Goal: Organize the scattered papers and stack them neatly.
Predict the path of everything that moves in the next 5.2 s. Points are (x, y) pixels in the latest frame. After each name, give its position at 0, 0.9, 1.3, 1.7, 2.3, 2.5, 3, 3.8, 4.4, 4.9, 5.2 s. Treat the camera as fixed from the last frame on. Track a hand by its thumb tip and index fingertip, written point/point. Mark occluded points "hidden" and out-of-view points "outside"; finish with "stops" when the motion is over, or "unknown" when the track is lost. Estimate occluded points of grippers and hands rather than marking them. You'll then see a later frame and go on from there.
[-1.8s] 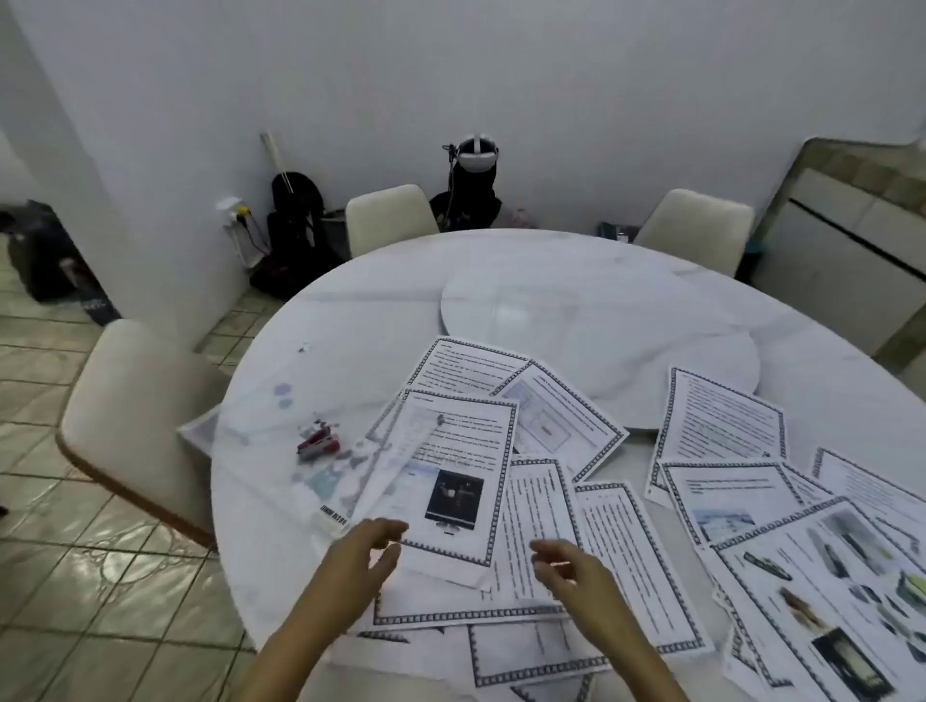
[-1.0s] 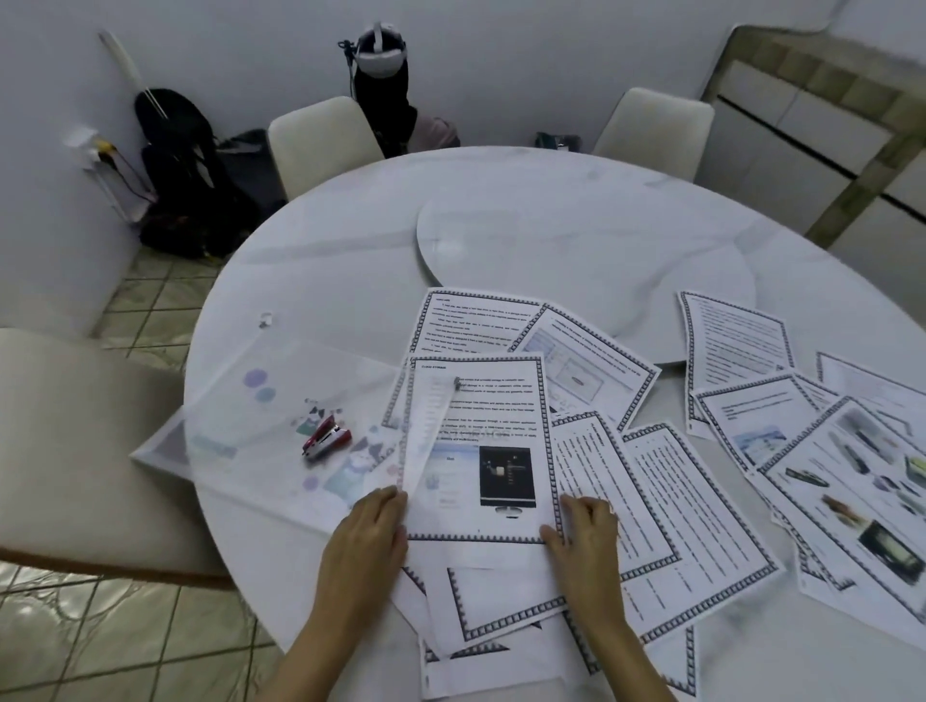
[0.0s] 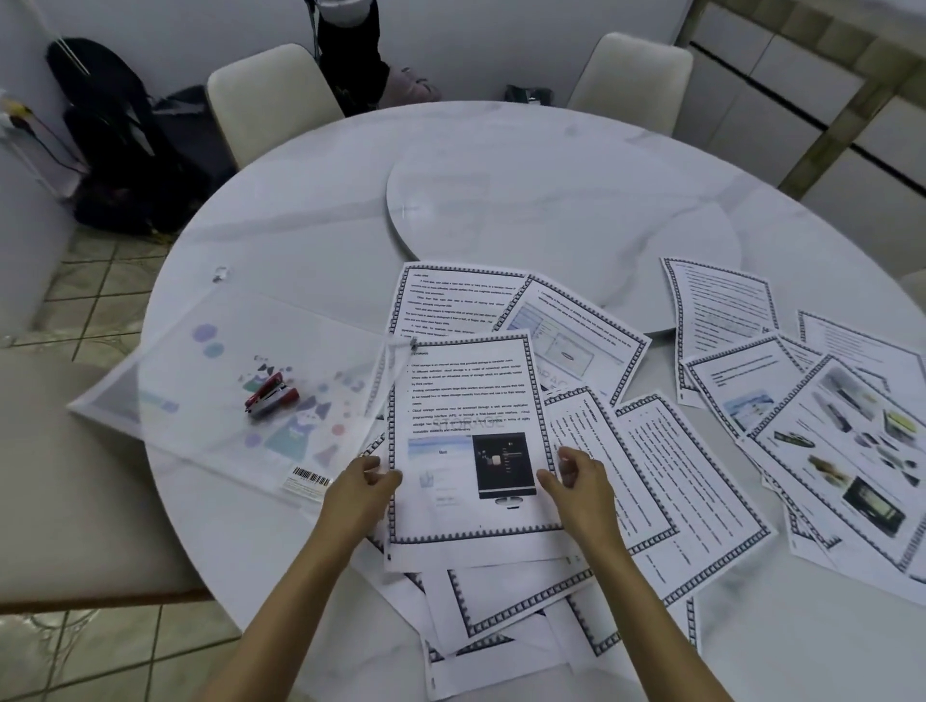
printed sheet with black monitor picture: (472, 444) (533, 487) (641, 488) (725, 514) (716, 514) (691, 504) (611, 524) (680, 497) (824, 543) (790, 539) (803, 537)
bordered sheet half filled with text: (579, 507) (579, 507) (579, 507) (507, 505) (510, 529) (505, 524) (504, 482) hidden hidden hidden hidden
printed sheet with memory card pictures: hidden hidden hidden hidden (499, 437) (499, 437) (499, 437) (499, 437) (526, 493) (507, 487) (513, 499)
left hand: (394, 469)/(382, 457) (455, 512)/(462, 498) (492, 479)/(504, 476) (477, 442)/(466, 409) (486, 449)/(480, 454) (486, 455)/(486, 469) (499, 496)/(504, 488) (604, 482)/(615, 471) (567, 450)/(562, 428) (529, 425)/(507, 390) (529, 402)/(520, 400)
right hand: (538, 468)/(555, 451) (598, 463)/(590, 477) (715, 476)/(705, 473) (806, 516)/(792, 508) (799, 516)/(784, 506) (772, 509)/(756, 500) (685, 504)/(671, 506) (767, 504)/(728, 485) (909, 541)/(864, 528) (862, 549)/(846, 534) (897, 549)/(838, 523)

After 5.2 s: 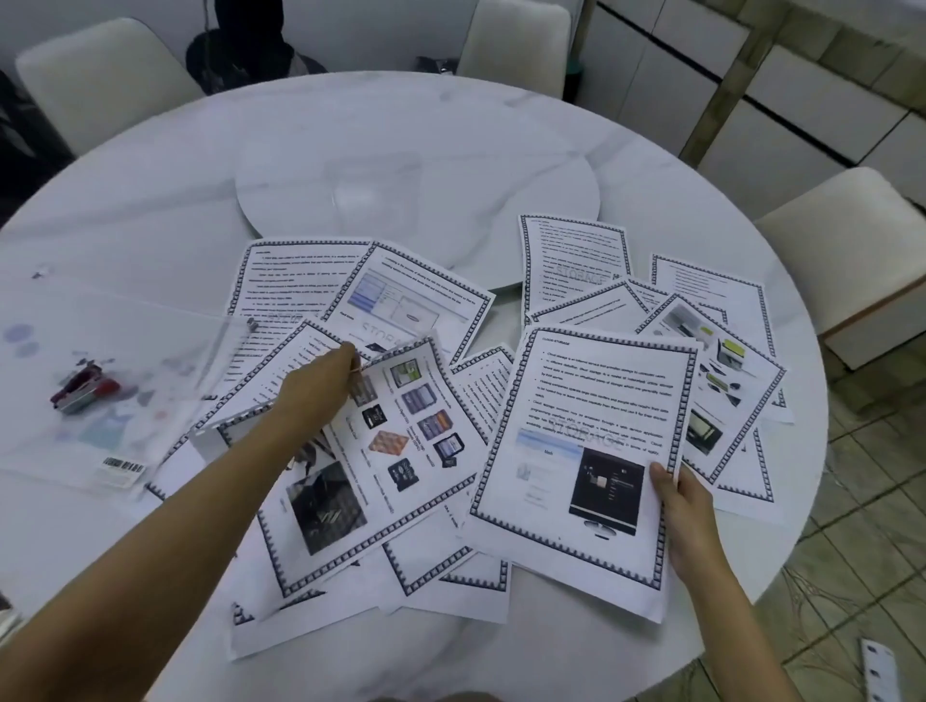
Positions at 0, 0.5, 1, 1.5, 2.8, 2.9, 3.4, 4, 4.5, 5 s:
printed sheet with black monitor picture: (590, 460) (514, 431) (406, 449) (398, 451) (606, 463) (601, 464) (555, 460) (505, 461) (454, 438) (407, 481)
printed sheet with memory card pictures: (359, 463) (363, 416) hidden hidden hidden hidden hidden hidden hidden hidden
bordered sheet of dense text: (246, 412) (246, 412) (246, 412) (246, 412) (299, 444) (308, 443) (348, 444) (326, 444) (330, 427) hidden
left hand: (354, 366)/(348, 365) (320, 368)/(327, 359) (302, 419)/(327, 419) (323, 412)/(331, 390) (415, 419)/(411, 390) (430, 423)/(426, 394) (303, 399)/(281, 372) (254, 408)/(235, 391) (282, 406)/(280, 407) (309, 436)/(329, 439)
right hand: (656, 458)/(644, 446) (574, 431)/(569, 425) (472, 436)/(465, 427) (475, 440)/(503, 408) (687, 467)/(667, 453) (677, 466)/(661, 455) (627, 464)/(618, 444) (572, 465)/(572, 451) (516, 446)/(522, 426) (479, 458)/(473, 455)

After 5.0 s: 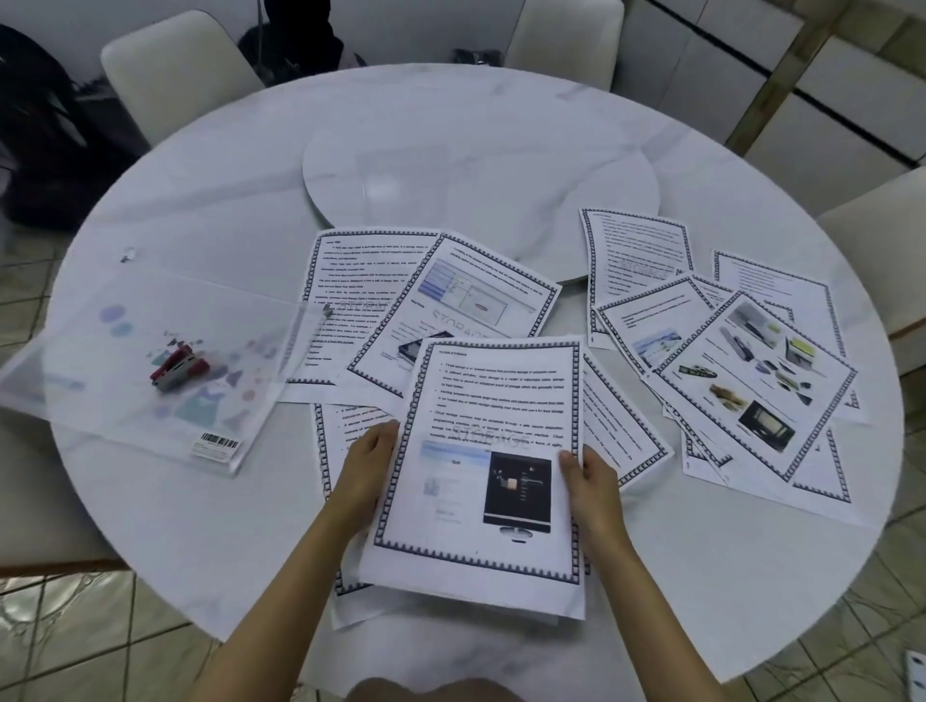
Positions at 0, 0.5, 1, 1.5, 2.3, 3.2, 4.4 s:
printed sheet with black monitor picture: (489, 466) (514, 419) (610, 416) (696, 440) (626, 438) (521, 424) (666, 416)
bordered sheet of text paragraphs: (634, 454) (634, 454) (634, 454) (553, 431) (524, 385) hidden hidden
left hand: (396, 420)/(415, 423) (443, 402)/(449, 378) (479, 378)/(483, 361) (481, 392)/(466, 360) (469, 393)/(460, 368) (444, 425)/(447, 397) (439, 465)/(411, 440)
right hand: (559, 446)/(549, 444) (595, 426)/(609, 410) (696, 401)/(679, 404) (800, 446)/(762, 454) (718, 431)/(693, 424) (596, 423)/(590, 420) (747, 423)/(721, 408)

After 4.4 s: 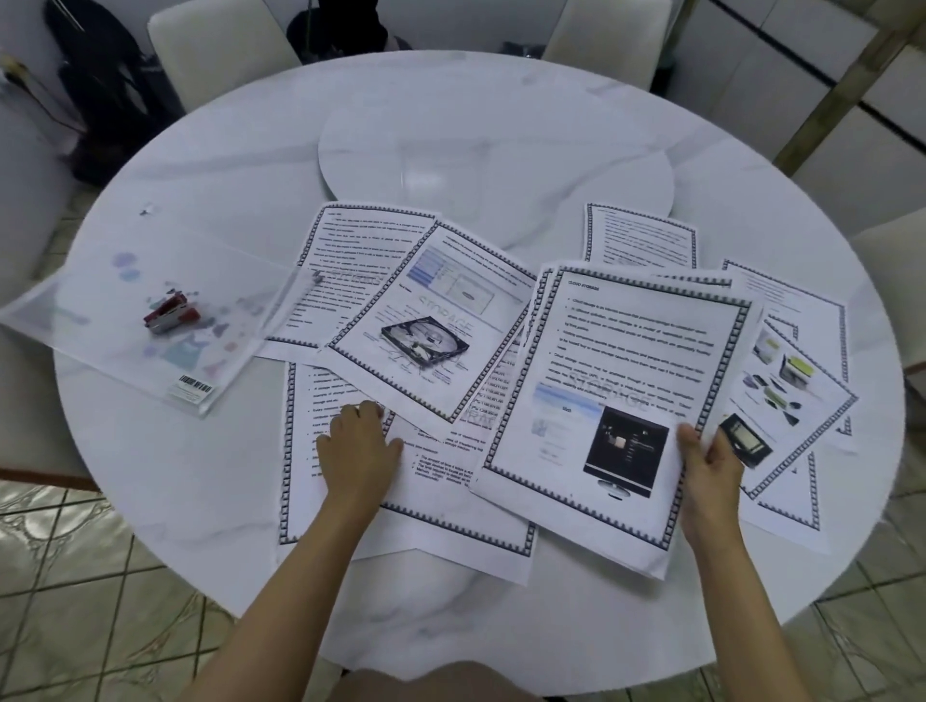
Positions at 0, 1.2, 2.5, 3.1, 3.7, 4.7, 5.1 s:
printed sheet with black monitor picture: (619, 410) (560, 383) (475, 385) (480, 371) (546, 407) (609, 431) (670, 429)
printed sheet with storage terms table: (463, 470) (463, 470) (463, 470) (463, 470) (463, 470) (452, 420) (454, 369)
left hand: (395, 433)/(373, 406) (376, 311)/(370, 289) (392, 339)/(402, 335) (439, 315)/(455, 294) (423, 377)/(432, 374) (429, 377)/(431, 372) (383, 339)/(394, 329)
right hand: (690, 423)/(680, 410) (614, 390)/(628, 389) (545, 383)/(544, 375) (532, 394)/(520, 394) (614, 412)/(616, 400) (676, 424)/(678, 417) (751, 450)/(744, 428)

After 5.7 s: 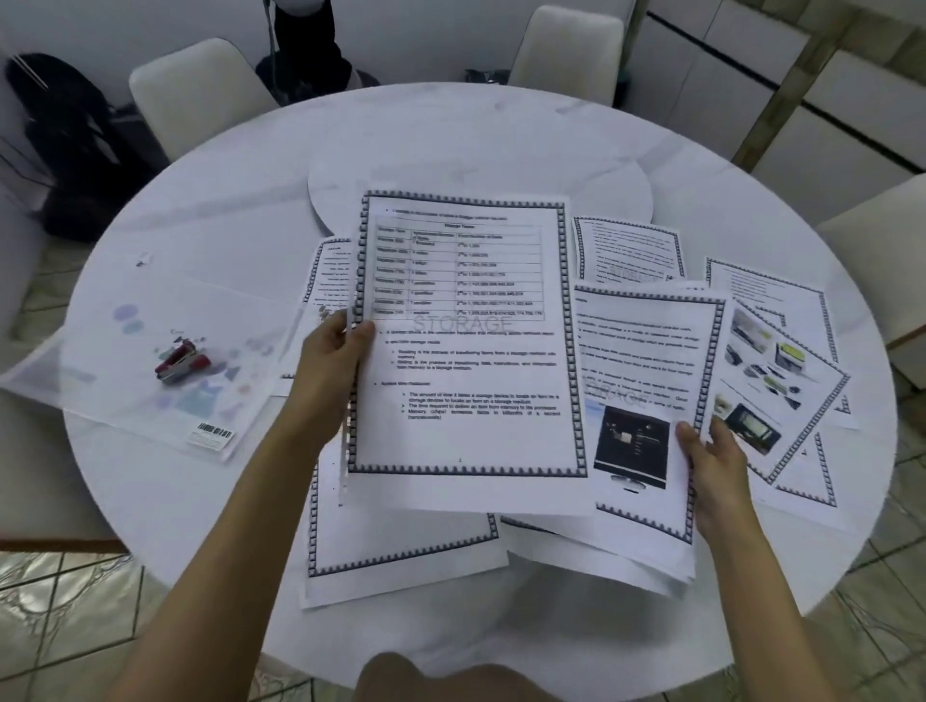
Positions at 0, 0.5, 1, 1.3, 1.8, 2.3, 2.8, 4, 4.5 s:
printed sheet with black monitor picture: (644, 412) (633, 291) hidden hidden hidden hidden hidden hidden hidden
printed sheet with storage terms table: (466, 344) (518, 413) (513, 459) (540, 465) (555, 462) (547, 458) (583, 452) (515, 440) (515, 440)
bordered sheet of bulleted text: (398, 528) (398, 528) (398, 528) (398, 528) (384, 474) (385, 477) (338, 532) (196, 422) (239, 435)
bordered text sheet with two-column list: (330, 297) (330, 297) (330, 297) (330, 297) (330, 297) (330, 297) (330, 297) (330, 297) (356, 310)
left hand: (368, 321)/(382, 308) (429, 373)/(432, 363) (446, 421)/(447, 415) (380, 454)/(385, 451) (320, 459)/(297, 453) (320, 447)/(316, 440) (247, 507)/(240, 492) (113, 405)/(124, 396) (155, 431)/(160, 422)
right hand: (680, 410)/(672, 402) (617, 389)/(611, 375) (569, 440)/(563, 423) (601, 448)/(592, 429) (617, 451)/(609, 437) (610, 441)/(604, 426) (646, 442)/(645, 431) (472, 352)/(486, 337) (423, 297)/(433, 307)

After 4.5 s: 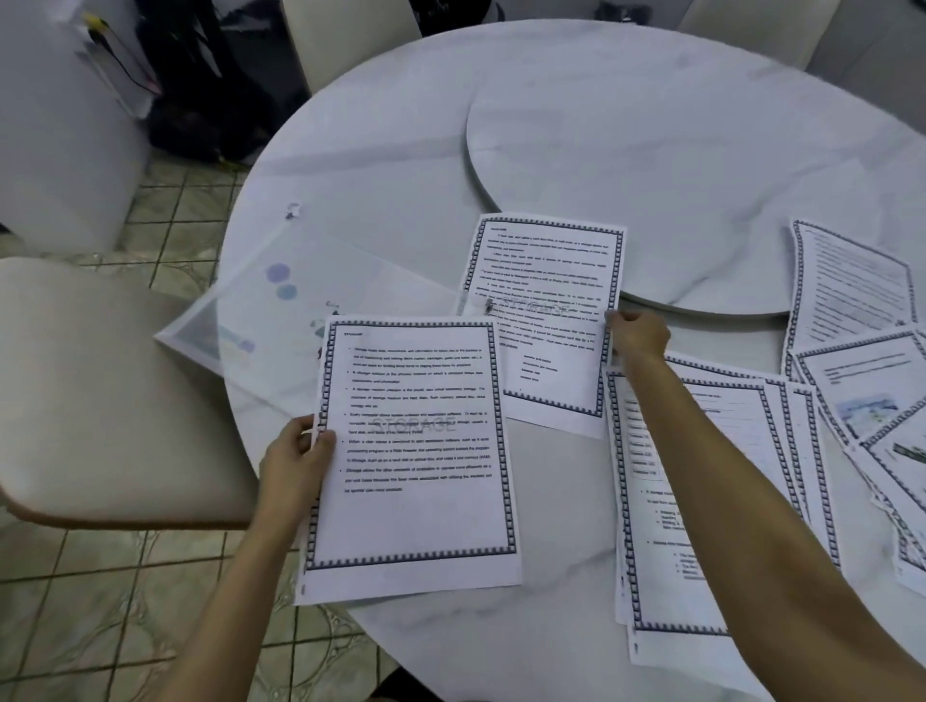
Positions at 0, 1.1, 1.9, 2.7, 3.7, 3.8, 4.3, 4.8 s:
printed sheet with storage terms table: (702, 507) (702, 507) (702, 507) (702, 507) (724, 507) (726, 508) (887, 534) (914, 507)
bordered sheet of bulleted text: (412, 446) (366, 357) (384, 388) stops
bordered text sheet with two-column list: (538, 316) (582, 455) (555, 485) stops
left hand: (328, 428)/(330, 416) (266, 337)/(276, 318) (330, 380)/(319, 343) (571, 569)/(579, 512) (579, 558)/(584, 504) (580, 557)/(585, 503) (589, 552)/(591, 498) (716, 462)/(714, 459)
right hand: (609, 308)/(612, 318) (662, 436)/(649, 454) (666, 459)/(664, 440) (798, 540)/(857, 553) (798, 508)/(792, 505) (796, 514)/(784, 504) outside outside

